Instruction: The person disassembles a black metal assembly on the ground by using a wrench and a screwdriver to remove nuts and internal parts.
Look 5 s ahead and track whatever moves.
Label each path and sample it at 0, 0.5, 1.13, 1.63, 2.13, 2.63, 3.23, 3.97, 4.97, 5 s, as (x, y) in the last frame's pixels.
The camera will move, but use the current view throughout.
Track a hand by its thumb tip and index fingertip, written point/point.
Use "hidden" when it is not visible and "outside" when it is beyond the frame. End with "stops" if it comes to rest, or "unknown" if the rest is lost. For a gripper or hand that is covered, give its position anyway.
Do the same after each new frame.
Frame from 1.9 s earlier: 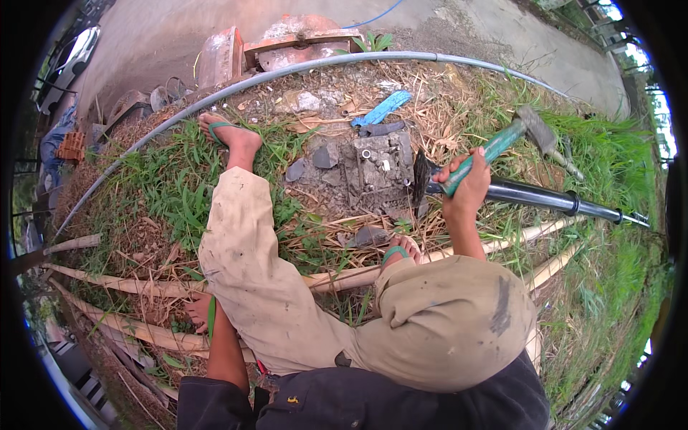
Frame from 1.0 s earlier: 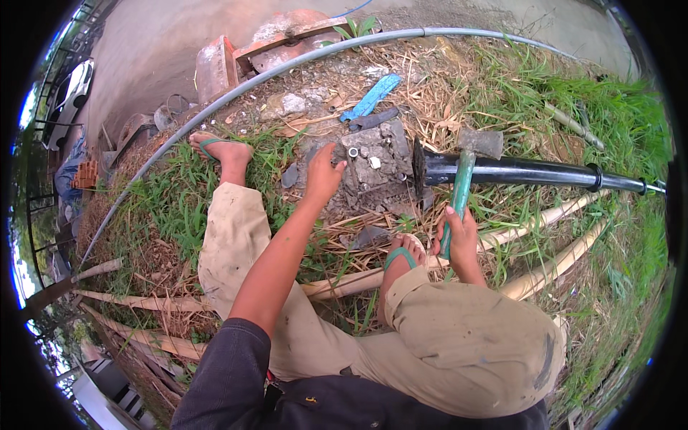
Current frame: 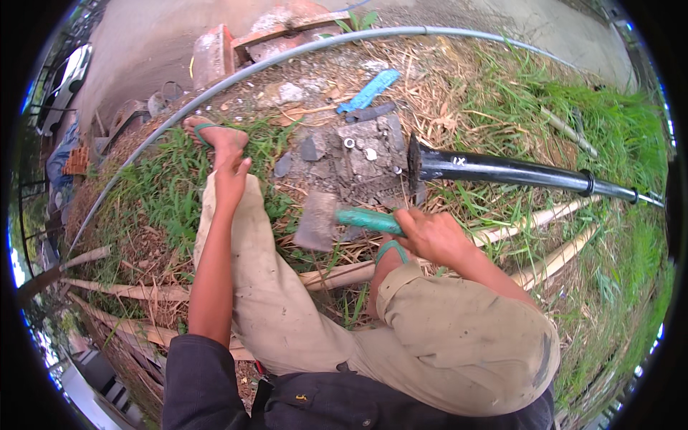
green-handled hammer: (349, 219) (228, 406) hidden hidden hidden hidden hidden hidden hidden hidden
large blue flat wrench: (369, 91) (369, 91) (369, 91) (369, 91) (369, 91) (369, 91) (369, 91) (367, 85) (405, 191) (402, 197)
small dark flat wrench: (370, 112) (370, 112) (370, 112) (370, 112) (370, 112) (370, 112) (370, 112) (370, 112) (340, 144) (340, 151)
left hand: (247, 160)/(241, 150) (215, 307)/(201, 301) (200, 372)/(195, 369) (225, 316)/(210, 305) (200, 304)/(187, 291) (240, 283)/(224, 259) (329, 229)/(329, 218) (360, 101)/(350, 86) (384, 213)/(385, 179) (384, 221)/(385, 186)
right hand: (402, 235)/(409, 218) (311, 173)/(309, 155) (203, 415)/(195, 403) (57, 252)/(63, 236) unknown

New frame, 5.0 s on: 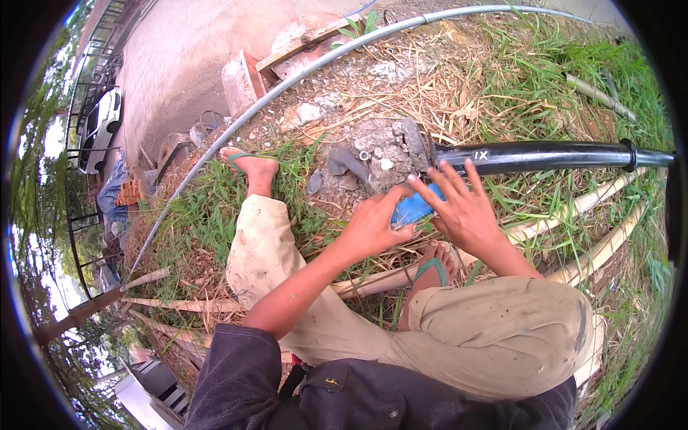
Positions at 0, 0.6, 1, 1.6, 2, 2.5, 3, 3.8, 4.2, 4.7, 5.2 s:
large blue flat wrench: (416, 205) (416, 262) (471, 206) (470, 215) (469, 218) (464, 221) (460, 222) (454, 197) (402, 123) (398, 117) (384, 113)
small dark flat wrench: (354, 166) (362, 205) (324, 159) (380, 93) stops
left hand: (406, 229)/(404, 194) (396, 234)/(396, 244) (258, 123)/(278, 125) (363, 162)/(364, 144) (365, 169)/(356, 158) (373, 166)/(359, 164) (371, 164)/(361, 160) (368, 156)/(355, 164) (391, 135)/(392, 137) (386, 137)/(390, 145) (378, 138)/(384, 143)
right hand: (441, 211)/(414, 176) (451, 258)/(450, 245) (473, 235)/(474, 239) (472, 240)/(467, 250) (473, 243)/(467, 255) (467, 251)/(466, 261) (464, 246)/(461, 258) (472, 218)/(480, 222) (431, 123)/(435, 125) (411, 94)/(419, 93) (395, 81)/(398, 81)

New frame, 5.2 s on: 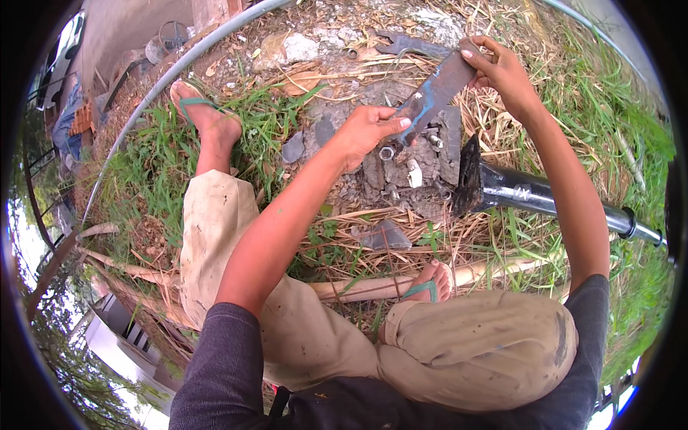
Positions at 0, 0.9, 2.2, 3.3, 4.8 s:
large blue flat wrench: (433, 95) (309, 128) (446, 115) (266, 153) (484, 270)
left hand: (410, 124)/(413, 128) (293, 137)/(296, 125) (385, 126)/(386, 125) (349, 170)/(357, 164) (375, 149)/(365, 146)
right hand: (463, 52)/(461, 50) (312, 117)/(292, 107) (506, 92)/(501, 88) (264, 151)/(266, 145) (494, 243)/(469, 241)

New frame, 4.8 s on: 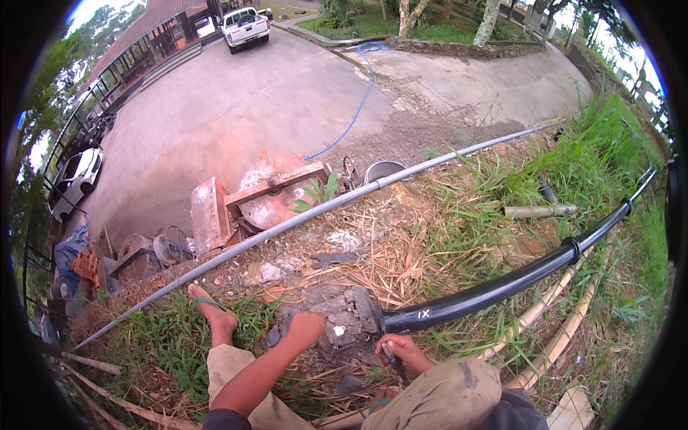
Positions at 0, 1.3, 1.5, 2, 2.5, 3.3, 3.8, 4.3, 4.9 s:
large blue flat wrench: (396, 363) (381, 377) (379, 375) (384, 375) (386, 370) (391, 363) (399, 361) (410, 371) (418, 367)
steel hex nut: hidden (321, 319) (321, 321) (321, 321) (299, 285) (303, 262) (305, 249) stops
steel hex nut: hidden hidden hidden hidden hidden hidden (343, 218) (335, 220) (324, 242)
left hand: (322, 326)/(316, 327) (320, 321)/(306, 320) (325, 322)/(313, 325) (323, 324)/(311, 319) (304, 289)/(297, 282) (299, 251)/(295, 243) (344, 225)/(340, 219) (339, 223)/(334, 218) (352, 315)/(351, 309)
right hand: (387, 343)/(378, 351) (369, 360)/(364, 371) (369, 358)/(364, 370) (371, 358)/(367, 369) (374, 353)/(371, 365) (386, 347)/(383, 362) (396, 348)/(392, 362) (407, 358)/(403, 373) (416, 344)/(411, 353)

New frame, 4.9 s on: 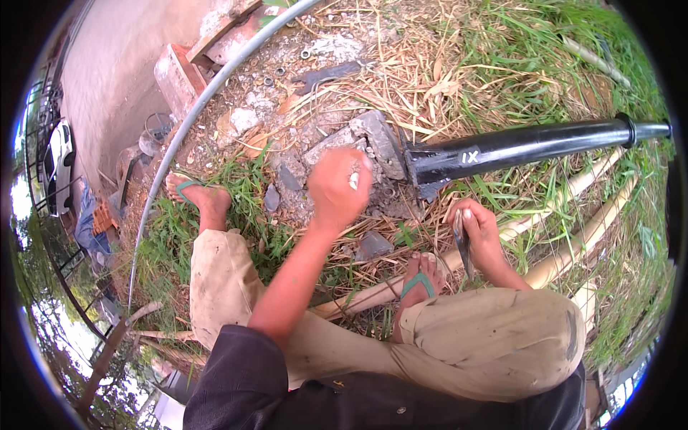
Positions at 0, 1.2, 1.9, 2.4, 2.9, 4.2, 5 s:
large blue flat wrench: (463, 243) (404, 140) (391, 122) (384, 126) (366, 131) (407, 280) (381, 177)
left hand: (365, 163)/(362, 154) (413, 154)/(412, 152) (393, 111)/(401, 122) (381, 114)/(393, 122) (357, 140)/(349, 135) (409, 320)/(438, 289) (214, 328)/(207, 325)
right hand: (463, 208)/(453, 217) (429, 86)/(412, 91) (385, 75)/(387, 61) (373, 80)/(371, 69) (342, 95)/(338, 79) (449, 322)/(446, 286) (414, 213)/(413, 178)

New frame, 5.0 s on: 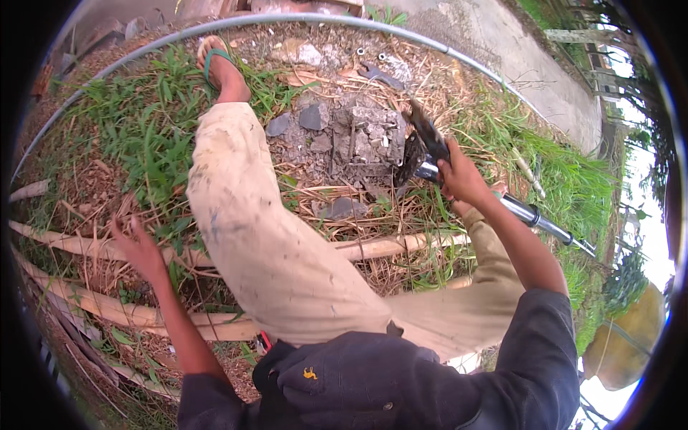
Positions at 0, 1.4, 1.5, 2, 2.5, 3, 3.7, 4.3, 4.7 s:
large blue flat wrench: (428, 137) (437, 150) (424, 179) (471, 81) (410, 182) (491, 24) (412, 251) (416, 239) (408, 239)
left hand: (131, 218)/(116, 215) (146, 255)/(125, 260) (146, 250)/(125, 255) (145, 250)/(125, 254) (150, 263)/(129, 264) (149, 263)/(125, 266) (238, 103)/(232, 82) (384, 168)/(383, 159) (394, 159)/(391, 143)
right hand: (440, 163)/(443, 146) (437, 140)/(437, 135) (437, 176)/(434, 171) (455, 119)/(456, 113) (441, 199)/(441, 196) (456, 57)/(450, 64) (413, 279)/(407, 289) (416, 274)/(414, 290) (411, 276)/(407, 285)

